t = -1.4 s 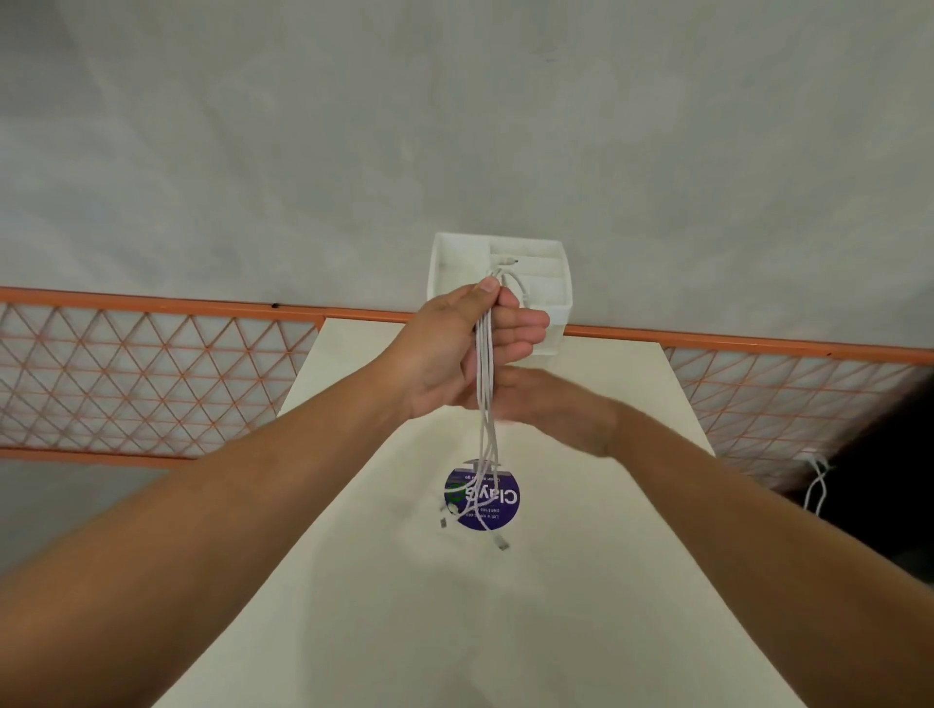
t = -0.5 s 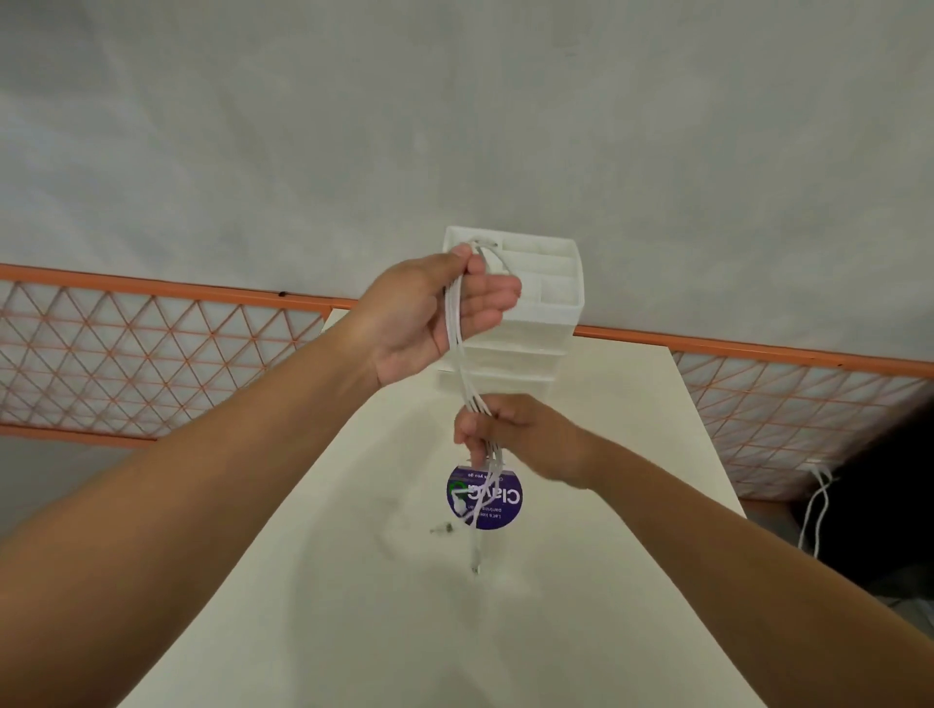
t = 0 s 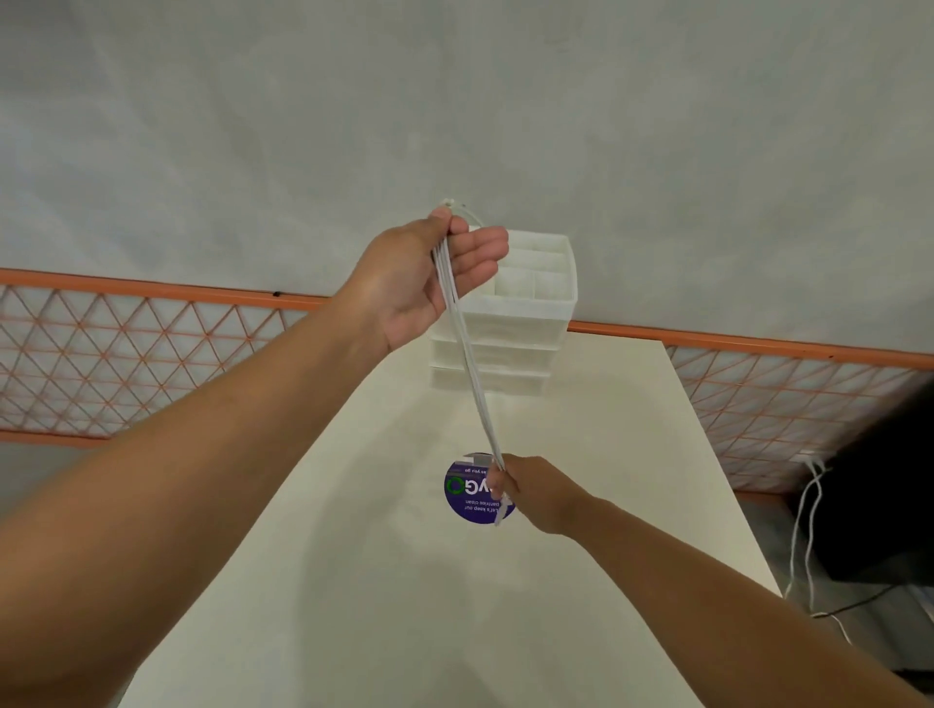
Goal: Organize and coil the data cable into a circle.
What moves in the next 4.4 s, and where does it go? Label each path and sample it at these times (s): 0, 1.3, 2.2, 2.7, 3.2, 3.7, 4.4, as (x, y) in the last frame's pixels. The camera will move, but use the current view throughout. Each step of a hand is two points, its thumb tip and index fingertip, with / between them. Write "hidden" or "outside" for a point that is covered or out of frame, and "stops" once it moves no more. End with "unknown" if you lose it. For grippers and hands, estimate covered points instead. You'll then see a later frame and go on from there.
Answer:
white data cable bundle: (468, 358) (480, 332) (461, 377) (475, 371) (482, 362) (490, 340) (449, 349)
left hand: (447, 216)/(468, 228) (469, 228)/(496, 248) (404, 243)/(428, 254) (416, 222)/(442, 233) (452, 214)/(481, 233) (509, 227)/(527, 255) (516, 227)/(504, 257)
right hand: (498, 471)/(494, 491) (467, 336)/(453, 342) (514, 500)/(509, 497) (526, 487)/(526, 513) (508, 521)/(505, 522) (500, 348)/(443, 376) (435, 372)/(430, 410)

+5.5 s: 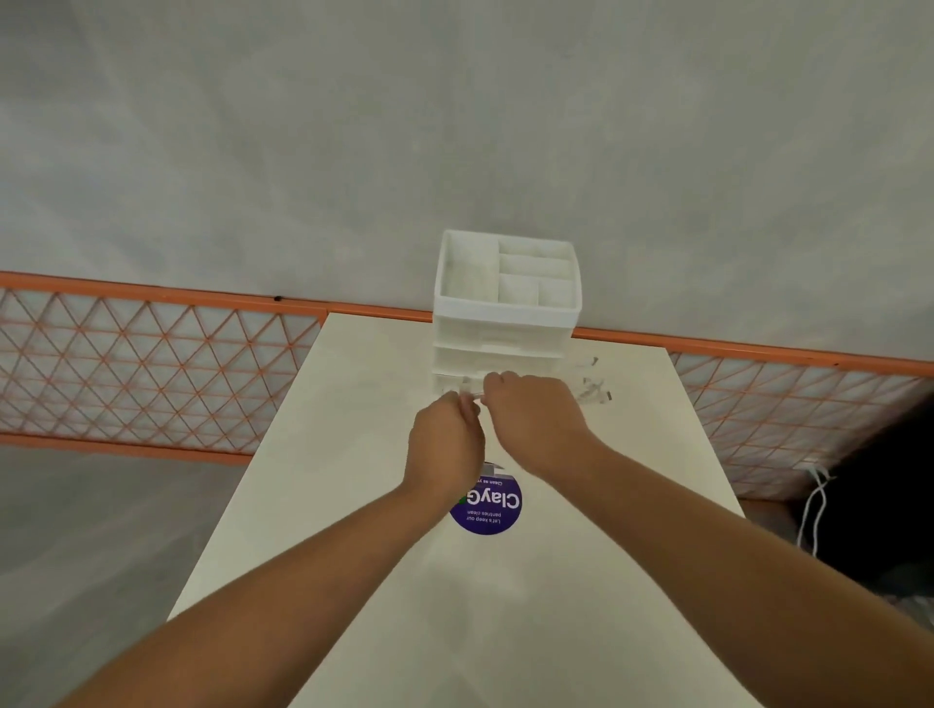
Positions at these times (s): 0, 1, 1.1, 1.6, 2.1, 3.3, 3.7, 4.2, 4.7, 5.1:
white data cable bundle: (479, 397) (465, 384) (468, 400) (488, 394) (473, 382) (489, 499) (493, 513) (487, 467) (493, 472) (499, 479)
left hand: (460, 387)/(470, 422) (453, 340)/(473, 342) (463, 330)/(484, 333) (495, 308)/(523, 317) (477, 320)/(508, 334) (496, 472)/(495, 500) (520, 504)/(508, 518) (505, 466)/(494, 487) (517, 464)/(517, 480) (517, 472)/(534, 477)
right hand: (497, 390)/(495, 383) (480, 420)/(470, 393) (488, 409)/(467, 419) (436, 448)/(419, 462) (497, 424)/(490, 431) (506, 445)/(523, 454) (486, 460)/(486, 464) (471, 508)/(463, 443) (496, 420)/(474, 448) (494, 429)/(475, 438)

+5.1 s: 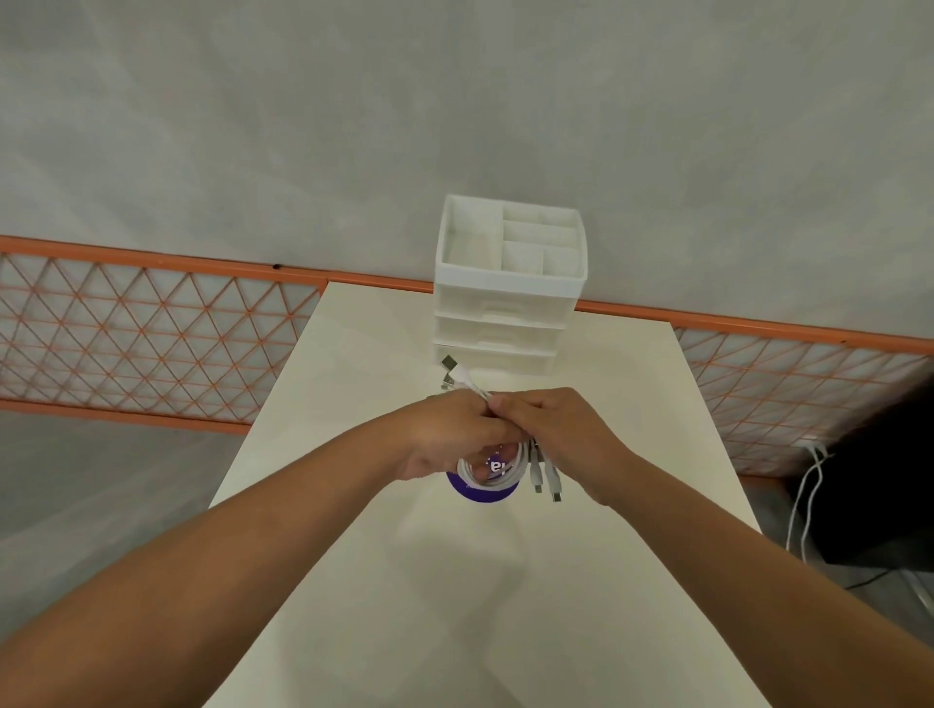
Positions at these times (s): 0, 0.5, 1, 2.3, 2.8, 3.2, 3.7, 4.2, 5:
white data cable bundle: (499, 445) (511, 418) (509, 415) (515, 407) (511, 416) (510, 414) (514, 410) stops
left hand: (517, 438)/(534, 444) (526, 425)/(523, 424) (493, 412)/(510, 352) (508, 404)/(517, 392) (502, 418)/(507, 420) (496, 411)/(498, 413) (498, 419)/(503, 407) (502, 410)/(512, 391) (496, 416)/(507, 399)
right hand: (495, 394)/(475, 404) (533, 369)/(513, 367) (531, 362)/(512, 373) (518, 381)/(504, 383) (517, 387)/(506, 383) (514, 385)/(511, 385) (520, 385)/(521, 383) (522, 379)/(526, 375) (510, 398)/(511, 379)

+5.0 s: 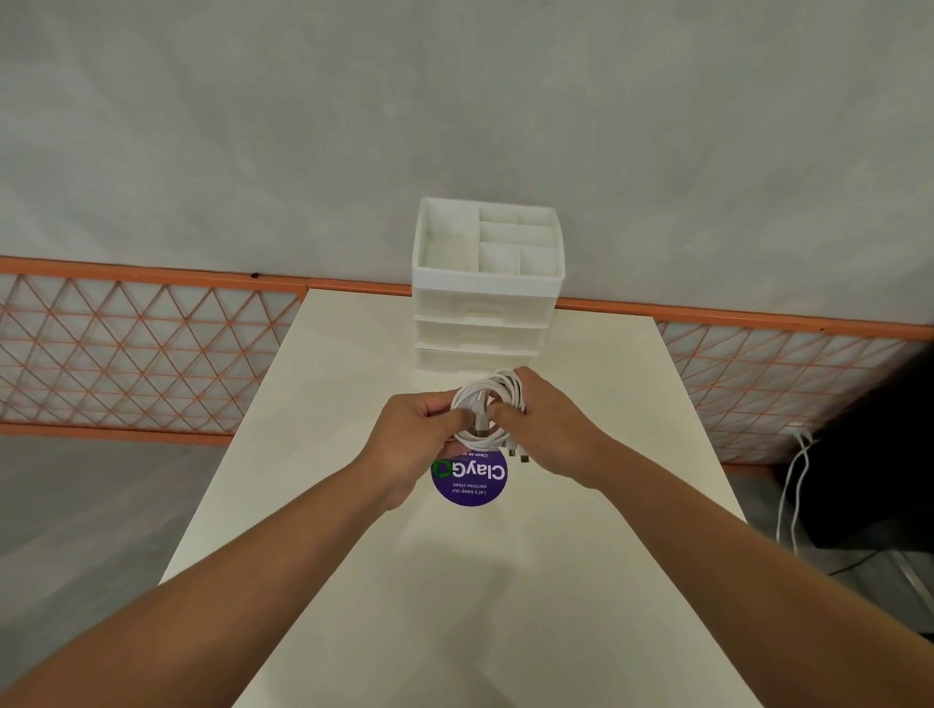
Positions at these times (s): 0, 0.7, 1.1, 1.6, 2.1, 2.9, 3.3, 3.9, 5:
white data cable bundle: (489, 410) (491, 411) (489, 408) (492, 404) (492, 405) (495, 416) (501, 393) (498, 393) (495, 385)
left hand: (474, 420)/(484, 403) (464, 423)/(483, 420) (461, 422)/(478, 415) (462, 411)/(478, 410) (470, 402)/(496, 395) (508, 396)/(510, 420) (507, 400)/(512, 386) (483, 381)/(500, 402) (507, 382)/(510, 362)
right hand: (487, 402)/(488, 382) (481, 430)/(475, 409) (489, 429)/(474, 399) (488, 419)/(478, 392) (497, 402)/(488, 398) (503, 396)/(493, 403) (505, 371)/(485, 375) (499, 363)/(489, 369) (493, 365)/(487, 377)

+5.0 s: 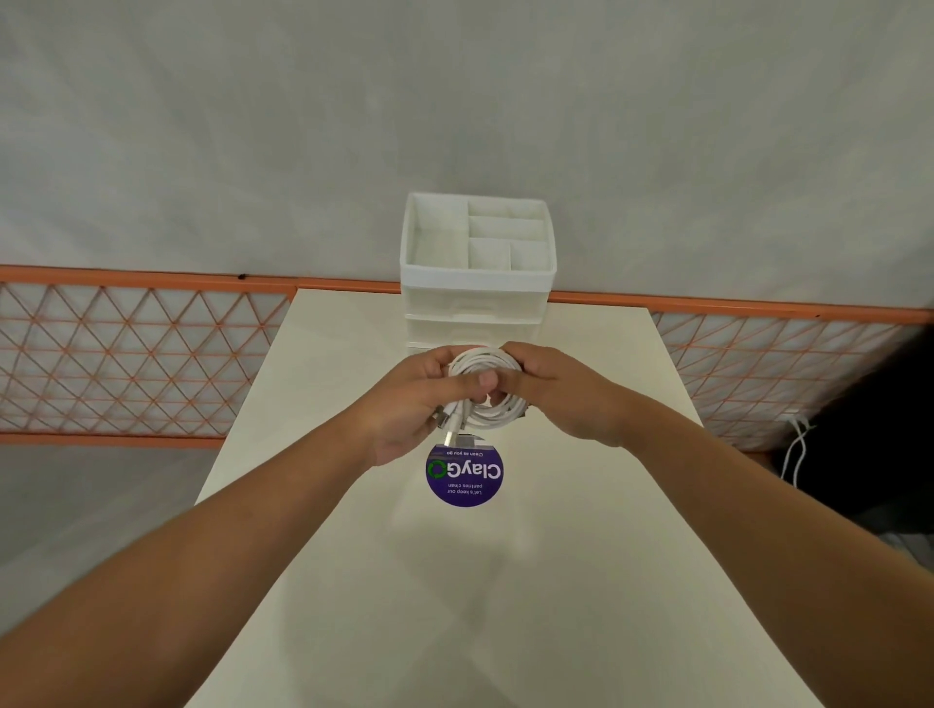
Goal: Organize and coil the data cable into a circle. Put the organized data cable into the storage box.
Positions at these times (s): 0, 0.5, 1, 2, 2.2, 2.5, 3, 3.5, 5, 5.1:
white data cable bundle: (485, 387) (486, 373) (485, 397) (428, 339) (414, 325) (408, 335) (404, 341) (435, 323) (476, 353) (475, 353)
clear plastic drawer: (471, 333) (471, 333) (471, 333) (471, 333) (471, 333) (470, 330) (464, 345) (468, 356) stops
left hand: (497, 384)/(500, 362) (476, 366)/(492, 340) (477, 380)/(489, 342) (412, 334)/(418, 341) (397, 321)/(403, 328) (393, 330)/(397, 336) (392, 335)/(394, 331) (425, 314)/(419, 313) (453, 349)/(443, 362) (457, 344)/(453, 352)
right hand: (482, 367)/(477, 379) (501, 352)/(486, 348) (486, 380)/(483, 357) (493, 337)/(489, 351) (468, 348)/(467, 353) (474, 329)/(471, 333) (475, 361)/(472, 355) (477, 387)/(470, 382) (475, 374)/(477, 341) (477, 365)/(482, 334)

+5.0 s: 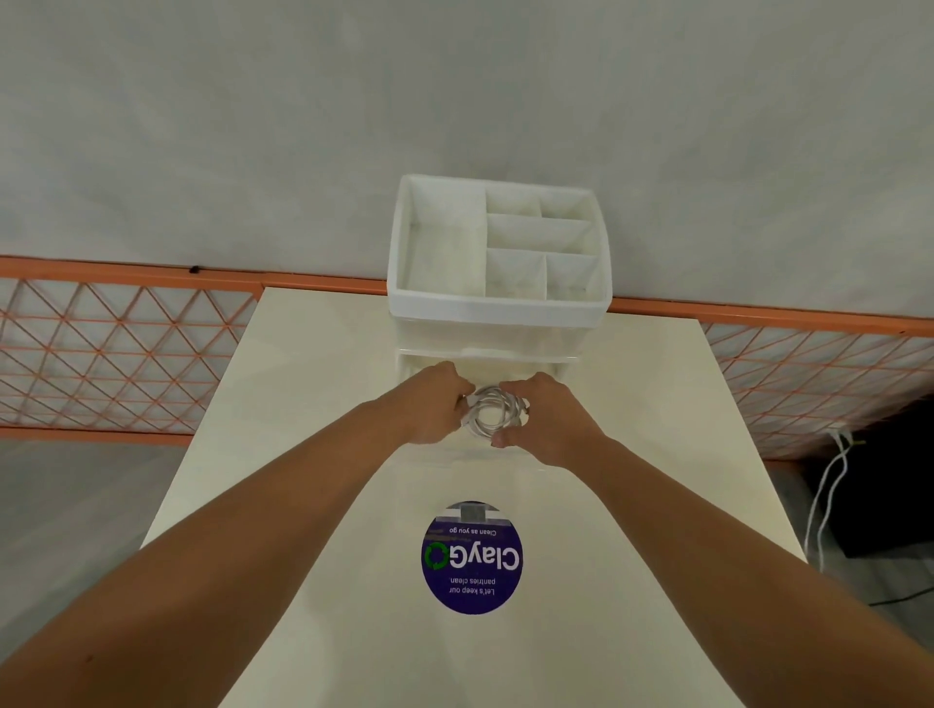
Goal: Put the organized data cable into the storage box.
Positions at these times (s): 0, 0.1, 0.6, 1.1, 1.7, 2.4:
clear plastic drawer: (487, 416) (487, 416) (487, 416) (490, 400) (489, 376) (496, 379)
left hand: (461, 400)/(447, 417) (467, 395)/(461, 400) (495, 297)/(479, 262) (495, 297)/(475, 305) (493, 296)/(476, 303) (491, 295)/(465, 257)
right hand: (491, 439)/(493, 386) (494, 427)/(501, 377) (530, 469)/(597, 415) (528, 438)/(577, 431) (526, 368)/(574, 360) (546, 391)/(597, 345)

